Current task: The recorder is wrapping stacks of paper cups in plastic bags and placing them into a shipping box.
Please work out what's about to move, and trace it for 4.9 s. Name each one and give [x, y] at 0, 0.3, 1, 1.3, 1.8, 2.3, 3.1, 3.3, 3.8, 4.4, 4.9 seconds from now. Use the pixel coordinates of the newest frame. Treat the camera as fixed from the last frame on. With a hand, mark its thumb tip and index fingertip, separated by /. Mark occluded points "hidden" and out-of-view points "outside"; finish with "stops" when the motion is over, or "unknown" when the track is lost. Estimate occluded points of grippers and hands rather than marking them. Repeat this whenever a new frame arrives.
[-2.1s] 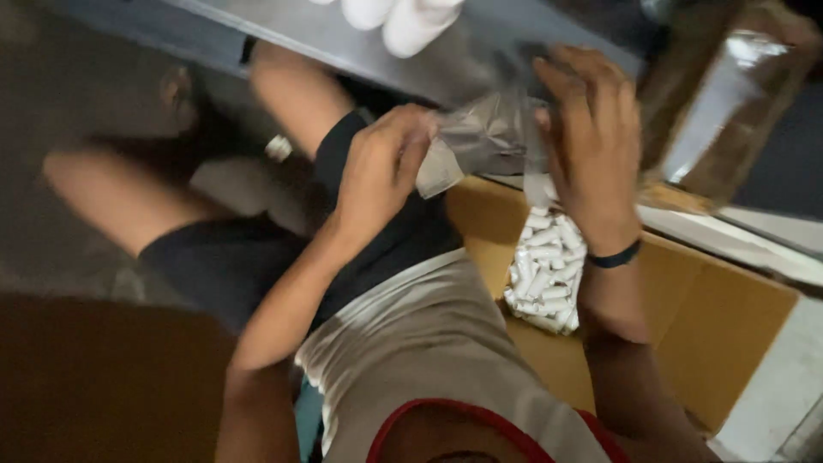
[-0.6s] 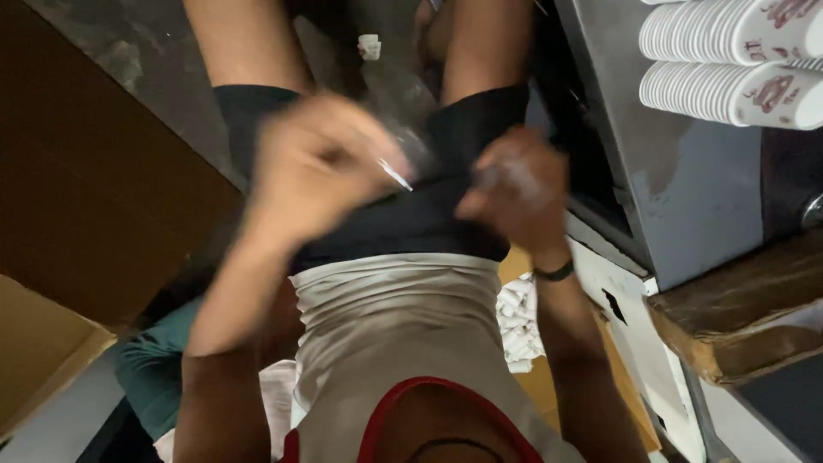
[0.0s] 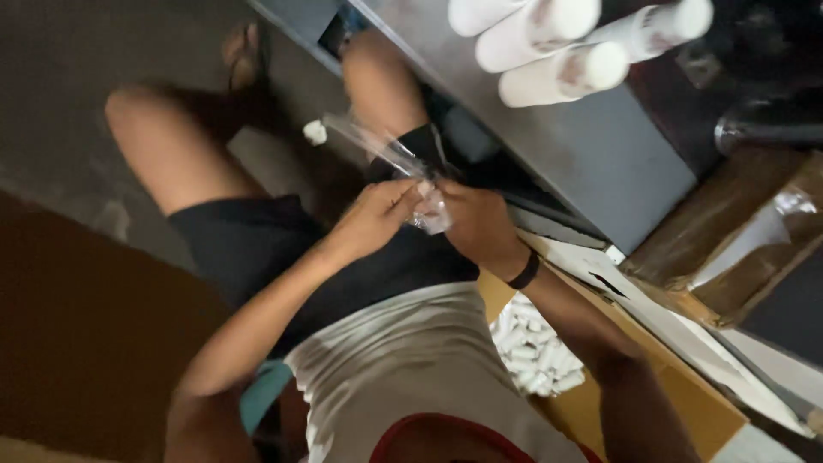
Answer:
stack of paper cups: [563, 75] [563, 75] [548, 94] [483, 177] [405, 233] [506, 319] hidden hidden hidden hidden hidden
stack of paper cups: [534, 32] [534, 32] [534, 32] [534, 32] [534, 32] [534, 32] [534, 32] [534, 32] [534, 32] [513, 76] [449, 193]
bunch of clear plastic bags: [433, 212] [628, 165] [561, 132] [513, 231] [578, 211] [501, 215] [472, 226] [471, 259] [444, 201] [523, 133] [562, 217]
clear plastic bag: [379, 148] [488, 9] [556, 84] [504, 160] [469, 202] [506, 319] hidden hidden hidden hidden hidden
clear plastic bag: hidden hidden hidden hidden hidden hidden [381, 163] [450, 193] [438, 173] [528, 54] [454, 198]
left hand: [424, 192]/[429, 201] [527, 140]/[553, 129] [492, 136]/[499, 121] [463, 191]/[481, 164] [442, 249]/[445, 172] [468, 246]/[477, 245] [326, 208]/[328, 203] [403, 244]/[401, 236] [425, 176]/[419, 174] [445, 151]/[478, 122] [447, 222]/[460, 169]
right hand: [443, 208]/[435, 199] [612, 122]/[626, 100] [548, 116]/[565, 98] [493, 215]/[487, 208] [520, 195]/[518, 164] [475, 240]/[498, 172] [456, 229]/[465, 217] [442, 268]/[430, 243] [460, 199]/[447, 181] [507, 143]/[512, 120] [495, 174]/[502, 147]

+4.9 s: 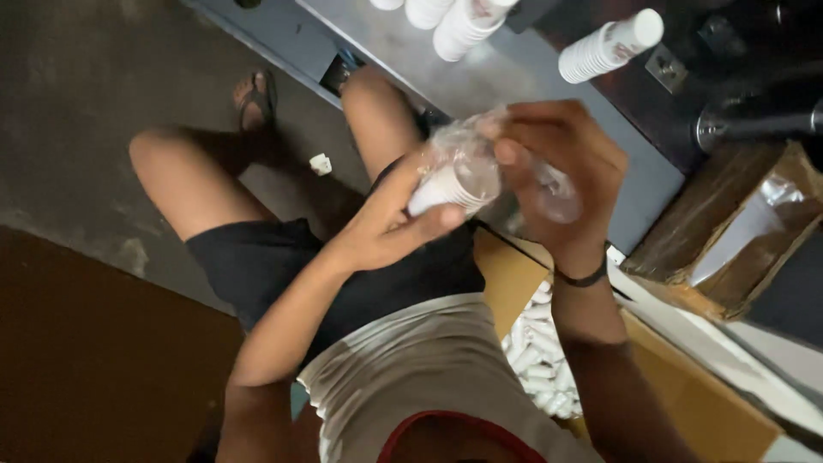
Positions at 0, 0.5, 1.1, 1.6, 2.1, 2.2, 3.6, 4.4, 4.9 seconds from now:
stack of paper cups: [453, 188] [554, 319] hidden hidden hidden hidden hidden hidden hidden
stack of paper cups: [468, 26] hidden hidden hidden hidden hidden [495, 217] [506, 304] hidden
bunch of clear plastic bags: [556, 193] [497, 216] [435, 210] [427, 229] [467, 256] [496, 236] [407, 278] [492, 190] [418, 214]
clear plastic bag: [457, 167] [554, 319] hidden hidden hidden hidden hidden hidden hidden
clear plastic bag: hidden hidden hidden hidden [406, 188] [411, 182] [494, 217] [506, 304] hidden
left hand: [452, 211]/[461, 164] [473, 253]/[483, 241] [415, 221]/[426, 222] [409, 223]/[376, 243] [416, 255]/[385, 258] [406, 226]/[378, 236] [427, 202]/[434, 180] [464, 242]/[471, 229] [418, 226]/[409, 225]
right hand: [493, 160]/[497, 136] [476, 242]/[480, 169] [412, 245]/[427, 178] [407, 251]/[410, 222] [406, 287]/[416, 258] [410, 272]/[418, 256] [393, 259]/[392, 238] [459, 213]/[468, 150] [395, 244]/[407, 182]

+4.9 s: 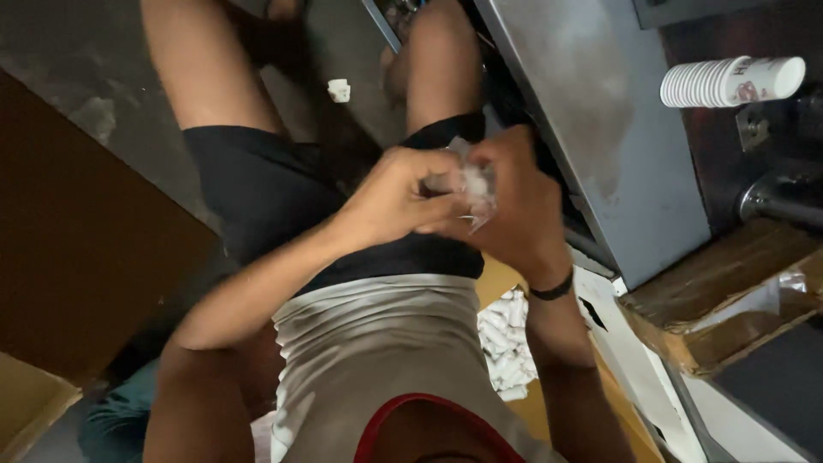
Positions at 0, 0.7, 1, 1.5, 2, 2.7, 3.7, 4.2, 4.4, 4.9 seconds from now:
stack of paper cups: outside outside outside outside [570, 52] [472, 211] hidden hidden hidden hidden
bunch of clear plastic bags: [473, 186] [487, 258] [533, 216] [693, 57] [520, 146] [563, 181] [500, 150] [539, 205] [512, 153] [660, 26]
clear plastic bag: hidden [445, 138] [444, 61] outside [593, 20] [466, 205] hidden hidden hidden hidden
clear plastic bag: hidden hidden hidden hidden hidden hidden [364, 112] [477, 80] [446, 59] outside
left hand: [469, 200]/[459, 195] [456, 222]/[436, 215] [468, 143]/[460, 139] [600, 7]/outside [484, 109]/[511, 66] [501, 177]/[504, 163] [309, 74]/[310, 78] [467, 158]/[441, 169] [449, 141]/[453, 138] [532, 16]/outside
right hand: [433, 210]/[475, 147] [451, 241]/[467, 211] [477, 210]/[475, 203] [667, 39]/outside [504, 142]/[516, 121] [519, 185]/[532, 147] [481, 167]/[491, 171] [482, 199]/[484, 183] [480, 166]/[469, 167] [631, 7]/outside

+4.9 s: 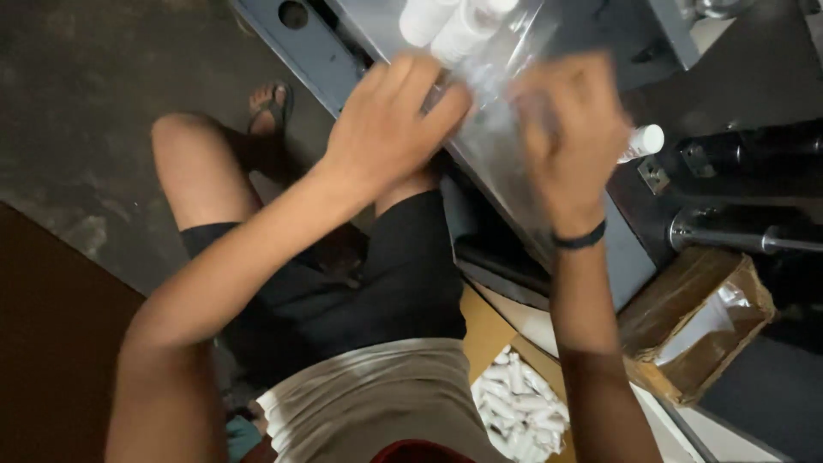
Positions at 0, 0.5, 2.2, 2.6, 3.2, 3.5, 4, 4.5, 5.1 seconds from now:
stack of paper cups: [426, 18] [426, 18] [426, 18] [476, 66] [462, 62] stops
stack of paper cups: hidden hidden hidden hidden [512, 112] [505, 104] [497, 103] [488, 95] [488, 95]
stack of paper cups: hidden hidden hidden hidden hidden hidden [693, 142] [706, 145] [603, 149]
short stack of paper cups: [640, 141] [640, 141] [640, 141] [640, 141] [640, 141] [640, 141] [640, 141] [640, 141] [547, 155]
bunch of clear plastic bags: [538, 113] [494, 76] hidden hidden [551, 169] [521, 164] [598, 197] [617, 206] [543, 213]
clear plastic bag: [502, 71] [469, 48] hidden hidden hidden hidden hidden hidden hidden
left hand: [448, 116]/[455, 94] [431, 71]/[432, 59] [442, 54]/outside [484, 107]/[454, 31] [495, 151]/[473, 95] [504, 134]/[478, 87] [496, 147]/[460, 107] [520, 187]/[512, 161] [524, 189]/[512, 146]
right hand: [515, 104]/[527, 87] [484, 73]/[490, 50] unknown

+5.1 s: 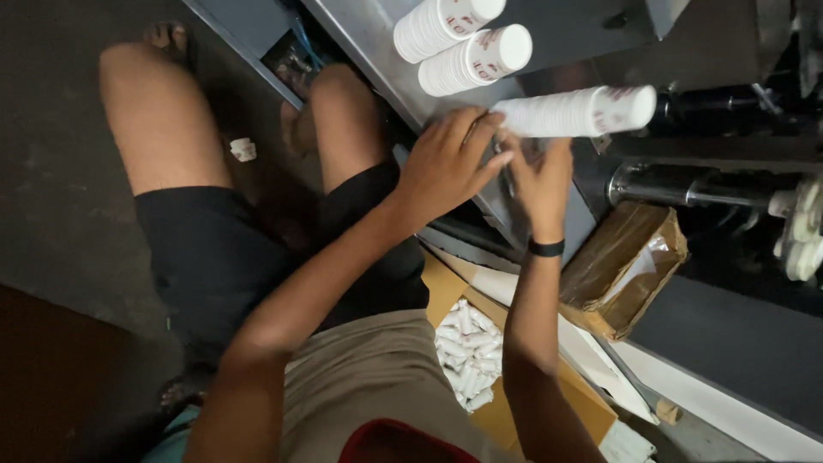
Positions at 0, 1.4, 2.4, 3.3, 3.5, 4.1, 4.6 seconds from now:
stack of paper cups: [579, 113] [486, 96] [486, 96] [455, 194] [508, 241] [343, 199] hidden
short stack of paper cups: [521, 118] [556, 94] stops
bunch of clear plastic bags: [517, 180] [530, 157] [413, 222] [455, 200] [512, 242] [359, 204] hidden
clear plastic bag: hidden hidden hidden hidden hidden [671, 286] [645, 287]
left hand: [508, 161]/[498, 115] [481, 168]/[446, 109] [405, 221]/[403, 221] [405, 202]/[405, 188] [467, 248]/[464, 224] [372, 196]/[366, 185] [499, 262]/[498, 252]
right hand: [512, 143]/[543, 114] [542, 133]/[590, 111] [421, 249]/[419, 247] [424, 261]/[429, 247] [441, 300]/[446, 287] [653, 268]/[662, 266] [642, 286]/[650, 292]

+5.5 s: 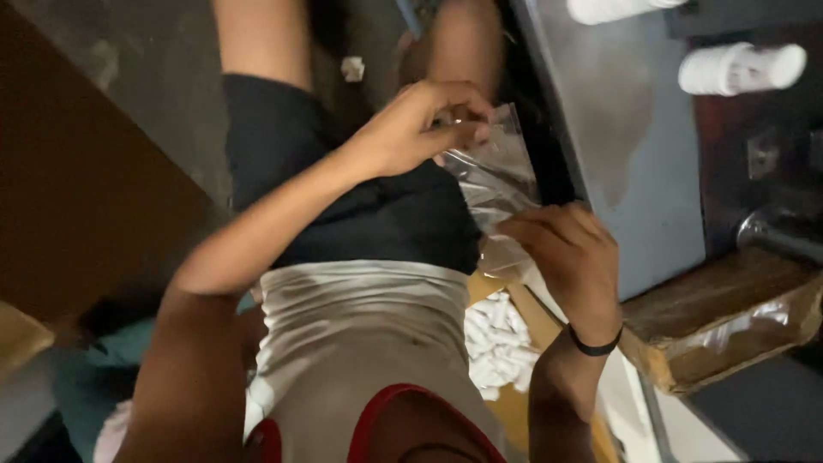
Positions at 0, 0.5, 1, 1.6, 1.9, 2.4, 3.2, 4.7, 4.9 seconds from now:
stack of paper cups: [617, 8] [617, 8] [617, 8] [617, 8] [617, 8] outside [511, 171] hidden hidden
clear plastic bag: [495, 174] [465, 124] [438, 162] [507, 119] [491, 120] outside [624, 180] hidden hidden
left hand: [486, 125]/[494, 119] [445, 148]/[441, 136] [431, 123]/[413, 140] [457, 153]/[436, 149] [474, 152]/[464, 157] [633, 35]/[683, 20] [543, 186]/[562, 135] [605, 125]/[585, 117] [722, 92]/outside
right hand: [521, 242]/[506, 223] [428, 194]/[454, 107] [439, 171]/[447, 156] [454, 194]/[475, 169] [489, 163]/[481, 164] [764, 24]/outside [624, 174]/[644, 141] outside [692, 177]/[803, 129]

